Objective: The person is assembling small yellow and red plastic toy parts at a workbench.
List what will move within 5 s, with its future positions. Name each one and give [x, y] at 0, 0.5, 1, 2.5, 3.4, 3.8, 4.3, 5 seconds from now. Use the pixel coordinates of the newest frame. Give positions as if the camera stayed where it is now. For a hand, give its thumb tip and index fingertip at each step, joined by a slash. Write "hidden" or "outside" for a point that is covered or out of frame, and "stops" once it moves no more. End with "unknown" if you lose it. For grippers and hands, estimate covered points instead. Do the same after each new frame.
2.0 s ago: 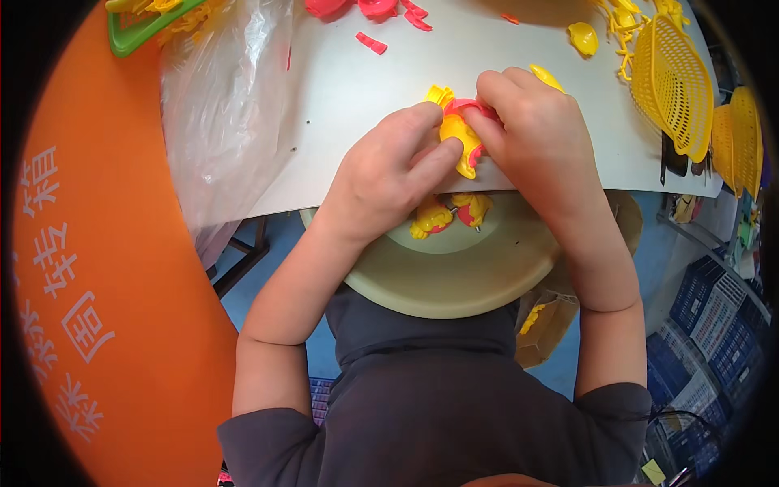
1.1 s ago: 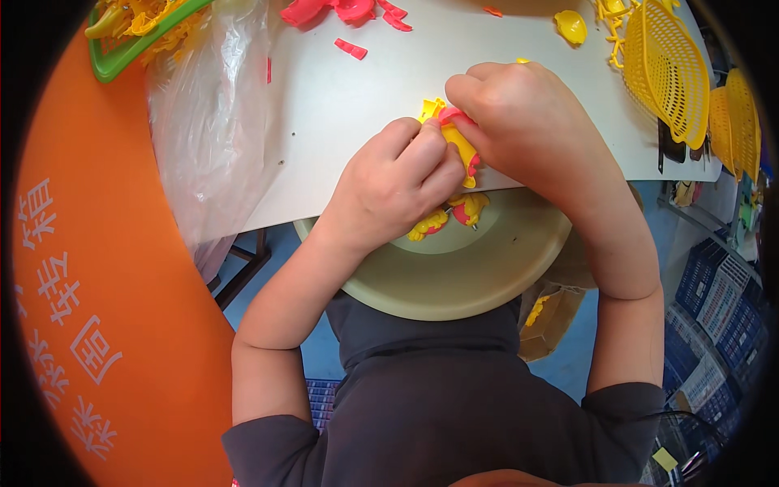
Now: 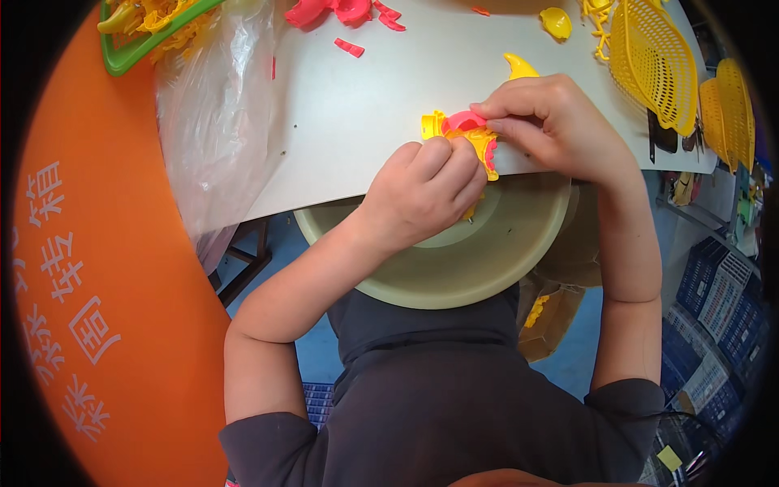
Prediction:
yellow toy body shell with red spikes and metal pin: [472, 144] [426, 197] [397, 139] [476, 130] [487, 140] [470, 160] [465, 178] [444, 133]
red plastic belly piece: [464, 121] [401, 180] [378, 154] [464, 177] [464, 184] hidden hidden hidden
yellow toy body half shell: [521, 69] [521, 69] [521, 69] [443, 148] [468, 152] [447, 183] [461, 209] [445, 153]
left hand: [454, 175]/[463, 165] [397, 121]/[451, 169] [352, 120]/[398, 94] [461, 189]/[436, 111] [469, 191]/[464, 131] [447, 171]/[452, 115] [437, 201]/[427, 177] [448, 160]/[445, 131]
right hand: [495, 128]/[483, 119] [444, 172]/[427, 165] outside [486, 159]/[459, 99] [487, 188]/[469, 102] [464, 206]/[435, 123] [439, 209]/[458, 128] [444, 162]/[434, 100]

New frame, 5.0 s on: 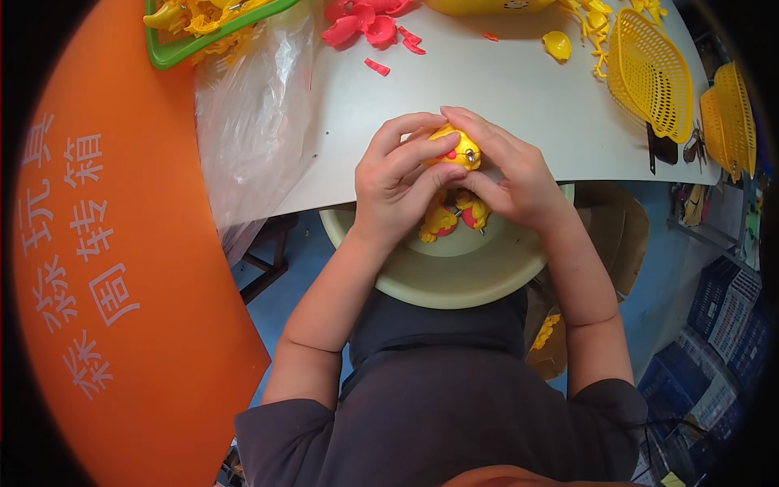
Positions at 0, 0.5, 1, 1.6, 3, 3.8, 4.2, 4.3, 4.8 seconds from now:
yellow toy body shell with red spikes and metal pin: [456, 144] [440, 144] [439, 152] [445, 143] [462, 167] [448, 175] [441, 180] [447, 193] [487, 243]
red plastic belly piece: hidden [460, 146] [454, 157] [438, 145] hidden hidden hidden hidden hidden
yellow toy body half shell: [456, 159] [439, 157] [440, 161] [443, 168] [463, 178] [452, 185] [440, 192] [443, 204] [487, 247]
left hand: [461, 168]/[458, 142] [451, 166]/[444, 127] [451, 175]/[445, 142] [403, 138]/[412, 119] [456, 196]/[452, 141] [437, 190]/[433, 160] [402, 191]/[404, 153] [428, 214]/[416, 183] [381, 152]/[374, 141]
right hand: [457, 170]/[448, 114] [442, 173]/[436, 115] [446, 170]/[433, 120] [449, 183]/[448, 115] [459, 198]/[454, 135] [455, 195]/[441, 139] [436, 204]/[424, 153] [444, 216]/[427, 161] [492, 264]/[489, 244]

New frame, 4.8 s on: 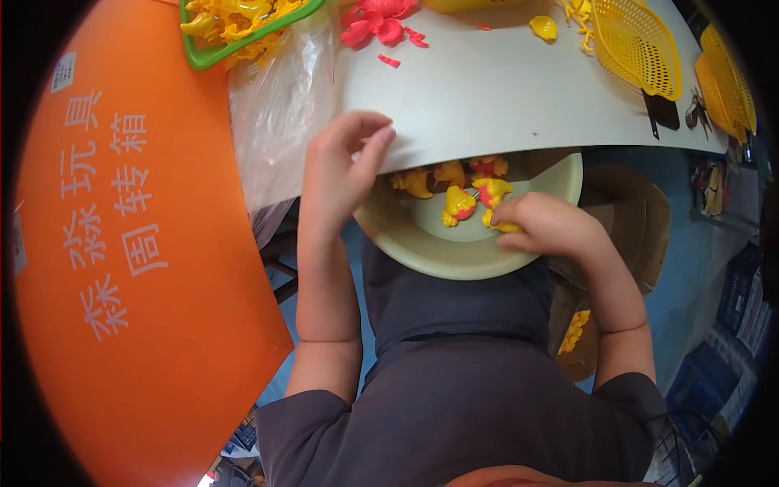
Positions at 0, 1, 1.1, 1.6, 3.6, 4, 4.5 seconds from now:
hollow yellow toy body half shell: hidden [254, 66] [250, 70] [432, 108] [443, 105] [445, 108] [441, 112]
red plastic belly piece: hidden [415, 37] [416, 39] [476, 65] [435, 58] [440, 77] [441, 84]
left hand: [390, 133]/[384, 126] [253, 74]/[243, 75] [248, 78]/[239, 79] [406, 101]/[405, 96] [425, 96]/[417, 93] stops
right hand: [505, 240]/[502, 222] [423, 29]/[435, 19] [425, 31]/[436, 21] [477, 61]/[474, 48] [453, 54]/[438, 34] [450, 72]/[442, 64] [450, 79]/[450, 72]

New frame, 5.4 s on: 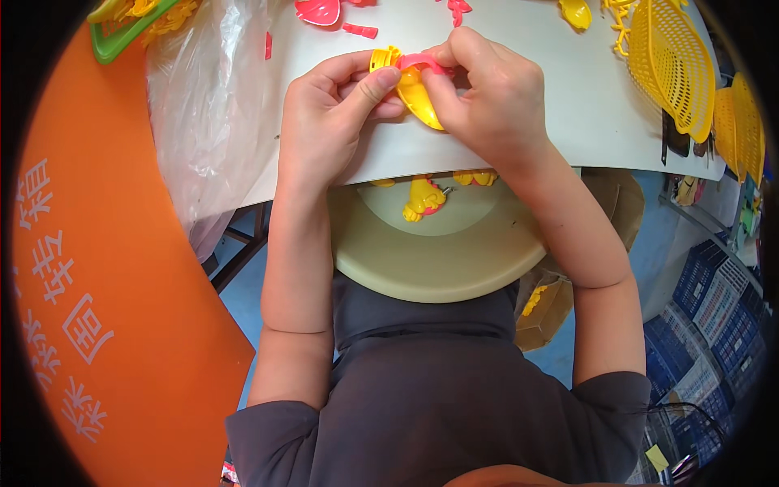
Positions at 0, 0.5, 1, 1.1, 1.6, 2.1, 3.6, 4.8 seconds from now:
hollow yellow toy body half shell: [415, 95] [416, 95] [426, 96] [429, 96] [432, 96] [428, 98] [450, 93] [389, 94]
red plastic belly piece: [420, 63] [419, 63] [425, 63] [425, 61] [423, 62] [426, 67] [438, 57] [373, 83]
left hand: [388, 71]/[391, 61] [377, 64]/[389, 61] [386, 61]/[396, 63] [389, 64]/[398, 66] [391, 63]/[406, 67] [390, 60]/[402, 67] [423, 63]/[417, 51] [376, 130]/[355, 105]
right hand: [432, 65]/[447, 65] [435, 65]/[453, 66] [436, 65]/[458, 59] [436, 64]/[459, 57] [444, 67]/[458, 60] [438, 72]/[460, 65] [475, 69]/[460, 53] unknown

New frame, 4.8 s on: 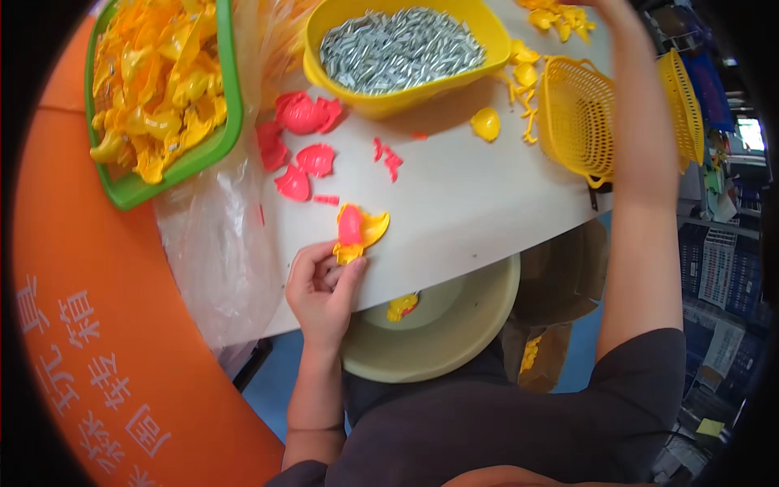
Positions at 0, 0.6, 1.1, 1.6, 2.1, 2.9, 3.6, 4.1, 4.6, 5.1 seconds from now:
hollow yellow toy body half shell: [364, 233] [355, 218] [374, 227] [378, 234] [383, 236] stops
red plastic belly piece: [351, 225] [365, 202] [379, 218] [373, 227] [382, 210] [373, 208] [381, 211] [380, 215] stops
left hand: [358, 263]/[339, 244] [368, 243]/[346, 232] [349, 213]/[347, 197] [357, 208]/[352, 194] [356, 215]/[358, 209] [354, 210]/[356, 204] [357, 213]/[361, 207] stops
right hand: outside [449, 178]/[464, 145] [409, 215]/[374, 208] [394, 217]/[370, 206] [399, 211]/[404, 206] [385, 215]/[385, 198] [390, 213]/[390, 200] [392, 211]/[396, 206] [394, 214]/[401, 213] [395, 214]/[400, 213]

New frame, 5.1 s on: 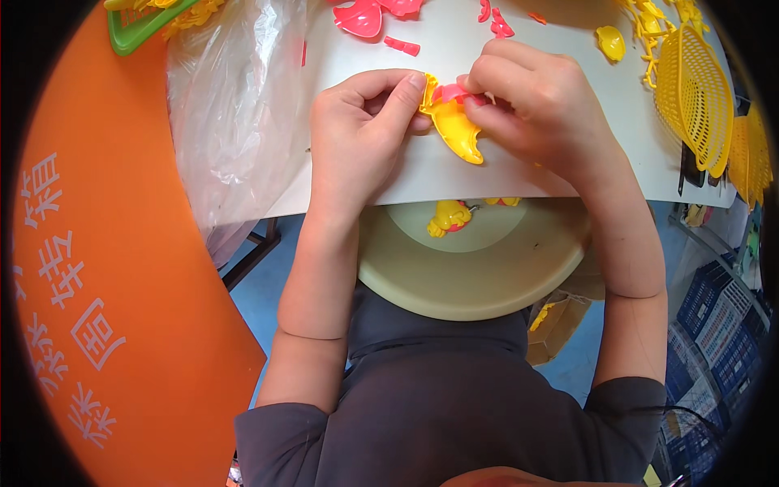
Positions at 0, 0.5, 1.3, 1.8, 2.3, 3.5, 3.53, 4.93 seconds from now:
hollow yellow toy body half shell: [455, 127] [453, 126] [466, 125] [470, 122] [469, 118] [466, 122] [465, 122] [435, 124]
red plastic belly piece: [453, 93] [445, 90] [464, 91] [462, 86] [462, 83] [452, 98] [452, 100] [415, 147]
yellow toy body half shell: [545, 147] [545, 147] [545, 147] [545, 147] [545, 147] [543, 126] [543, 127] [563, 92]
left hand: [420, 76]/[425, 82] [419, 77]/[423, 83] [442, 96]/[421, 79] [441, 94]/[425, 78] [441, 90]/[427, 76] [432, 134]/[425, 103] [431, 135]/[423, 105] [397, 118]/[420, 88]
right hand: [478, 94]/[489, 91] [468, 93]/[480, 91] [505, 104]/[486, 86] [496, 100]/[481, 79] [499, 98]/[485, 79] [529, 143]/[558, 102] [529, 142]/[558, 104] [571, 93]/[573, 74]

